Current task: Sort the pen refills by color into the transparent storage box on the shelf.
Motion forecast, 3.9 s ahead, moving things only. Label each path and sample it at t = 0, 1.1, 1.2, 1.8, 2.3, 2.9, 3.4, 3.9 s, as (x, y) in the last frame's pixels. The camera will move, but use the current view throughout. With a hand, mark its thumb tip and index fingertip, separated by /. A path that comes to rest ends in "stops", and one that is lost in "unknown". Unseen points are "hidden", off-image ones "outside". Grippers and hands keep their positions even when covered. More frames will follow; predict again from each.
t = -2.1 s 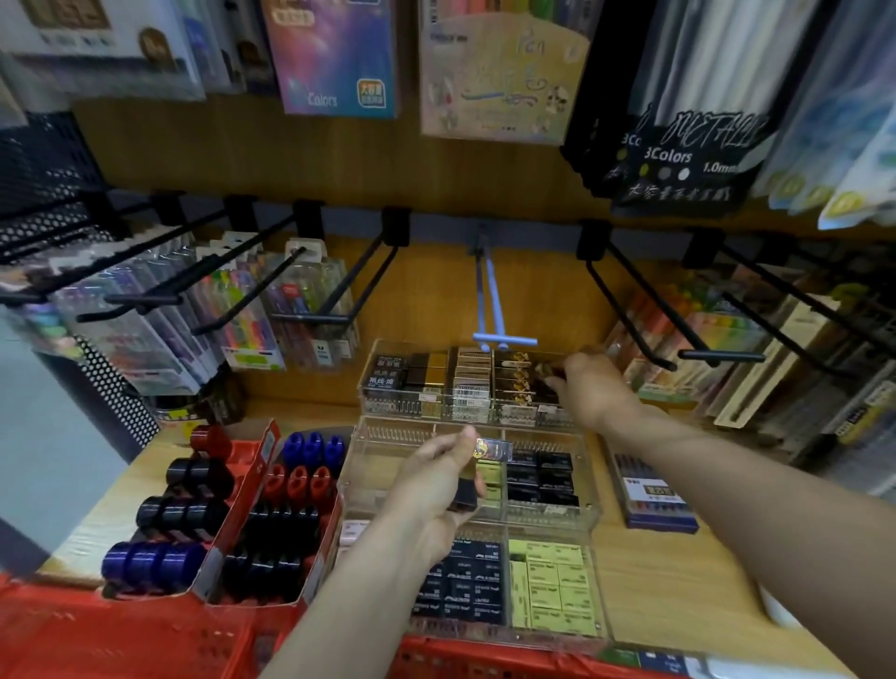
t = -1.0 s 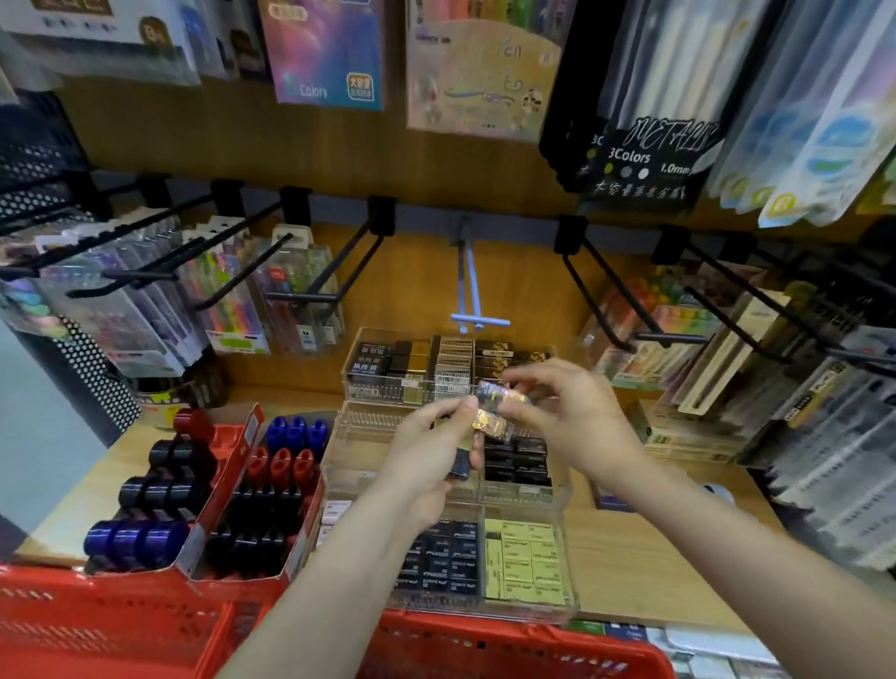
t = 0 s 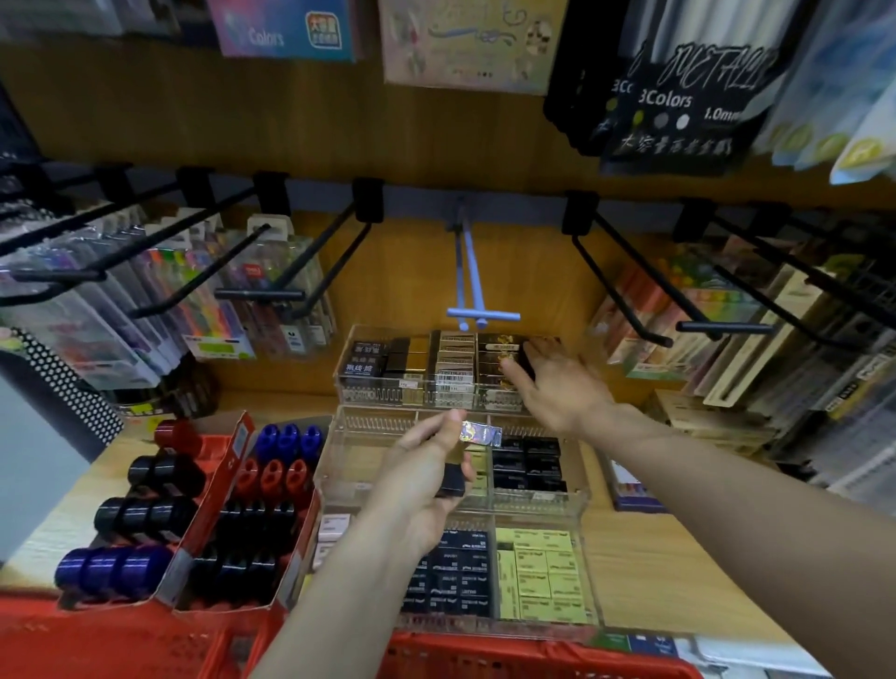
dark refill box with gold end: hidden hidden hidden (449, 419) (423, 459) (467, 525) (486, 528) (489, 512)
dark refill box with gold end: hidden hidden hidden hidden (374, 474) (414, 490) (441, 523) (433, 486)
plain black refill box: (451, 480) (451, 454) (456, 463) (459, 444) (400, 519) (341, 521) (347, 533) (379, 508)
left hand: (463, 416)/(468, 409) (467, 411)/(468, 406) (470, 422)/(473, 415) (469, 432)/(445, 384) (409, 483)/(371, 393) (424, 503)/(414, 477) (434, 515)/(413, 523) (455, 491)/(430, 447)
right hand: (505, 359)/(525, 343) (508, 357)/(521, 340) (530, 352)/(518, 331) (502, 351)/(498, 337) (428, 483)/(403, 481) (447, 569)/(456, 492) (471, 527)/(464, 476) (476, 493)/(473, 448)

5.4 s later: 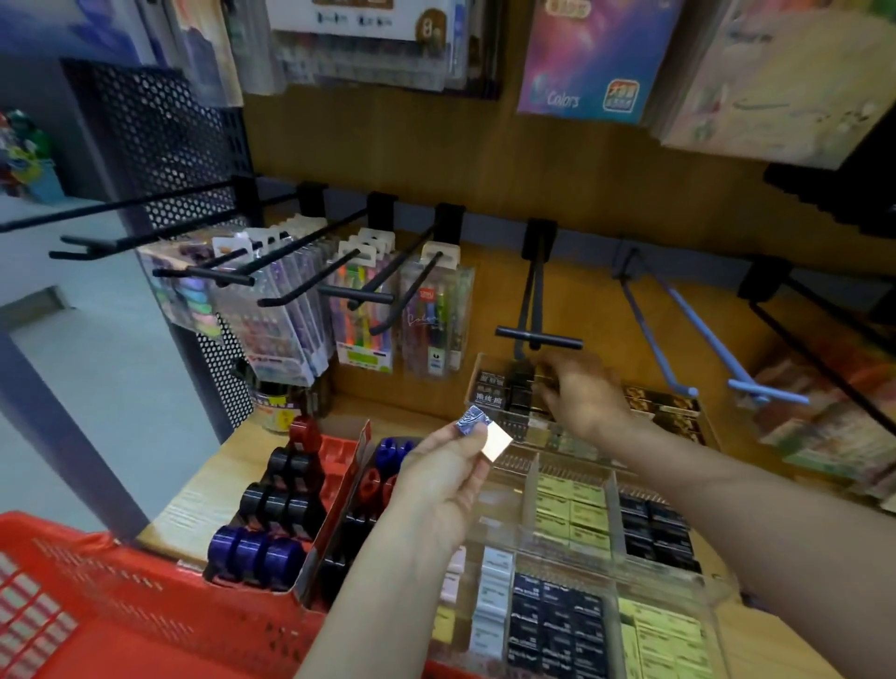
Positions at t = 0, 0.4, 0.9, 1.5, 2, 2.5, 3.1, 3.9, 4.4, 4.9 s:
dark refill box with gold end: (484, 431) (485, 430) (486, 434) (541, 431) (531, 419) (577, 395) hidden hidden hidden hidden
left hand: (493, 435)/(481, 423) (494, 434)/(473, 426) (493, 439)/(476, 426) (538, 445)/(521, 428) (557, 446)/(541, 442) (512, 435)/(525, 390) (513, 444)/(517, 404) (507, 450)/(513, 396) outside/(541, 668) outside
right hand: (534, 381)/(530, 356) (521, 399)/(516, 373) (518, 403)/(507, 377) (554, 449)/(555, 431) (537, 408)/(531, 395) (595, 383)/(592, 377) (548, 383)/(558, 382) (529, 415)/(537, 415) outside outside

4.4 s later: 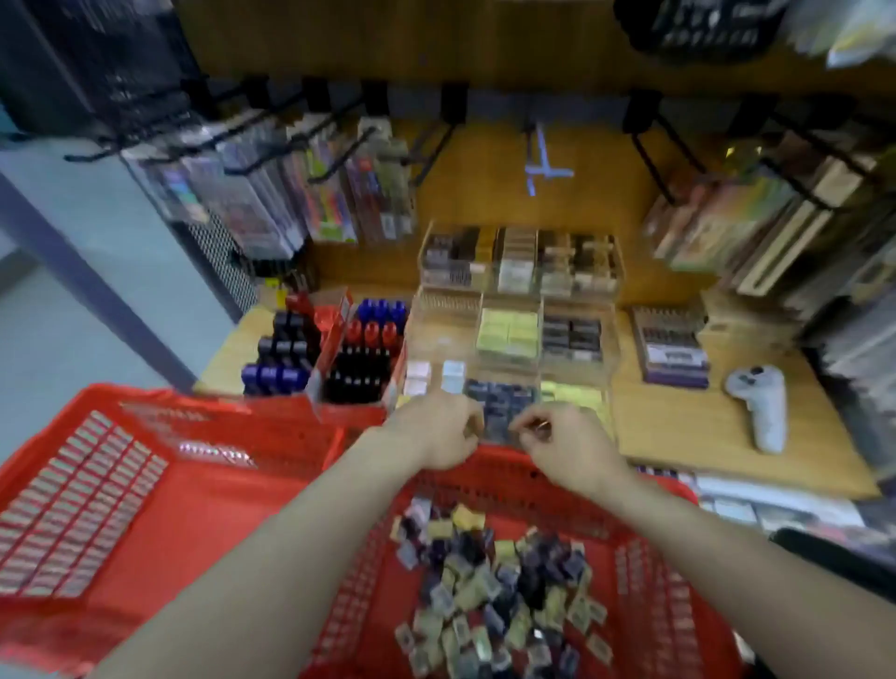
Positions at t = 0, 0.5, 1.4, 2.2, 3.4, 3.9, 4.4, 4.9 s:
left hand: (471, 435)/(477, 429) (451, 600)/(453, 555) (479, 601)/(500, 565) (477, 563)/(499, 579) (471, 551)/(479, 551) (476, 554)/(482, 562) (459, 562)/(462, 571) (480, 526)/(480, 528)
right hand: (522, 435)/(507, 438) (587, 613)/(582, 607) (517, 622)/(518, 581) (477, 605)/(470, 607) (548, 555)/(558, 570) (563, 565)/(574, 574) (552, 565)/(557, 579) (517, 538)/(515, 551)

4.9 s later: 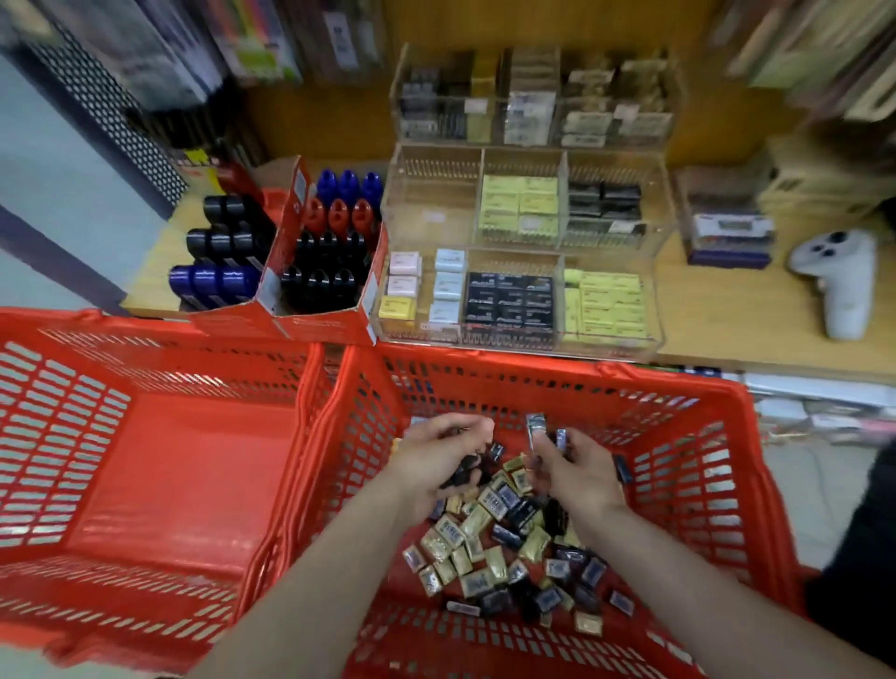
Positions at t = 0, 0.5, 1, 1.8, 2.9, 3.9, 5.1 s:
black and gold patterned refill box: (563, 442) (771, 221) (723, 89) (717, 66) hidden hidden hidden
black and gold patterned refill box: (536, 431) (646, 283) (727, 175) (637, 150) (554, 115) hidden hidden
small black labeled refill box: hidden hidden hidden hidden hidden (529, 82) (649, 124)
small black labeled refill box: hidden hidden hidden hidden hidden (518, 152) (569, 142)
left hand: (494, 425)/(493, 427) (612, 234)/(600, 250) (700, 112)/(697, 98) (610, 79)/(611, 83) (531, 73)/(523, 94) (539, 102)/(535, 59) (639, 160)/(620, 80)
right hand: (534, 433)/(531, 446) (747, 268)/(735, 222) (732, 114)/(733, 82) (736, 81)/(751, 39) (623, 68)/(613, 46) (614, 53)/(613, 41) (681, 122)/(637, 108)

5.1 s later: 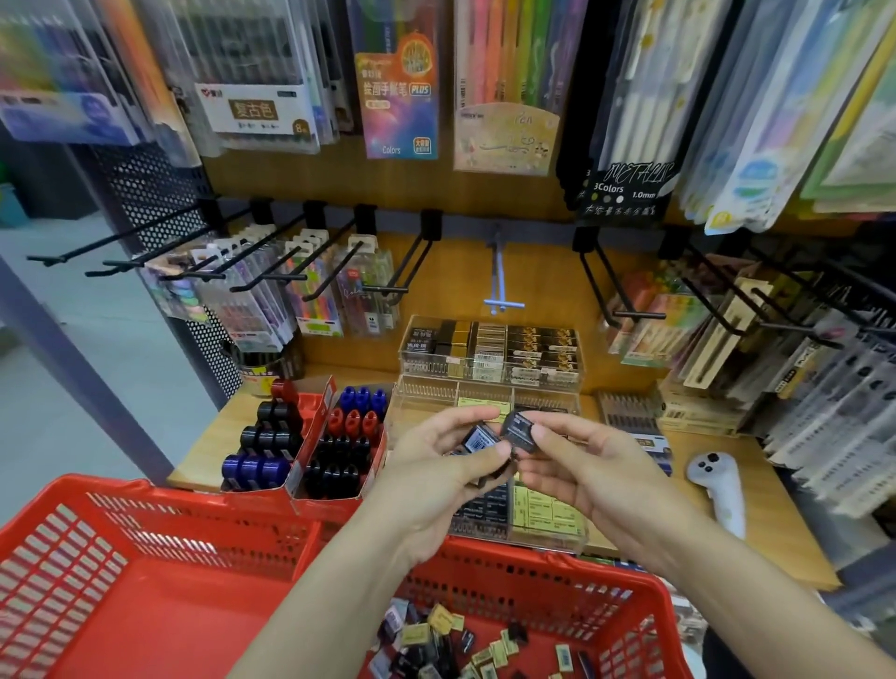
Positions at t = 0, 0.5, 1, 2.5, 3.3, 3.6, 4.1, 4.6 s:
small black labeled refill box: (519, 430) (535, 480) (463, 472) hidden hidden hidden hidden hidden
small black labeled refill box: (479, 440) (421, 440) (415, 446) (560, 411) hidden hidden hidden hidden
small black labeled refill box: hidden hidden hidden (482, 472) (479, 464) (501, 480) hidden hidden
left hand: (509, 453)/(502, 412) (442, 454)/(430, 422) (429, 463)/(423, 424) (495, 481)/(489, 462) (490, 481)/(475, 444) (448, 500)/(441, 462) (436, 512)/(439, 476) (469, 518)/(459, 480)
right hand: (532, 432)/(515, 420) (534, 491)/(536, 474) (457, 472)/(464, 469) (561, 418)/(556, 401) (483, 455)/(482, 453) (496, 470)/(500, 470) (488, 494)/(485, 470) (492, 493)/(485, 482)

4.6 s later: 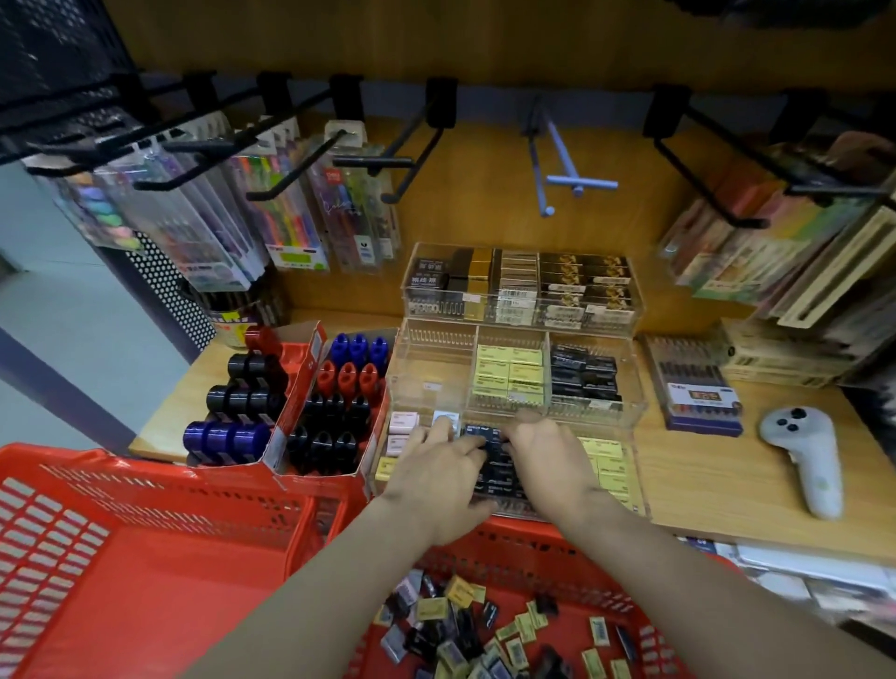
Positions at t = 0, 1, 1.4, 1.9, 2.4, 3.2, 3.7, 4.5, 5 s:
handful of black refill boxes: hidden hidden hidden hidden hidden (449, 640) (454, 627) (424, 618) (492, 561)
glossy black refill box: hidden hidden hidden outside outside hidden hidden (543, 655) (700, 575)
left hand: (498, 495)/(482, 446) (543, 445)/(540, 367) (460, 674)/(468, 668) outside/(449, 666) (475, 671)/(480, 653) (461, 612)/(466, 608) (466, 586)/(478, 597) (437, 555)/(450, 577) (507, 496)/(547, 503)
right hand: (522, 461)/(513, 448) (566, 373)/(576, 355) (635, 677)/(610, 660) outside/(541, 636) outside outside/(524, 670) outside/(544, 651) (531, 669)/(541, 646) (606, 513)/(635, 533)

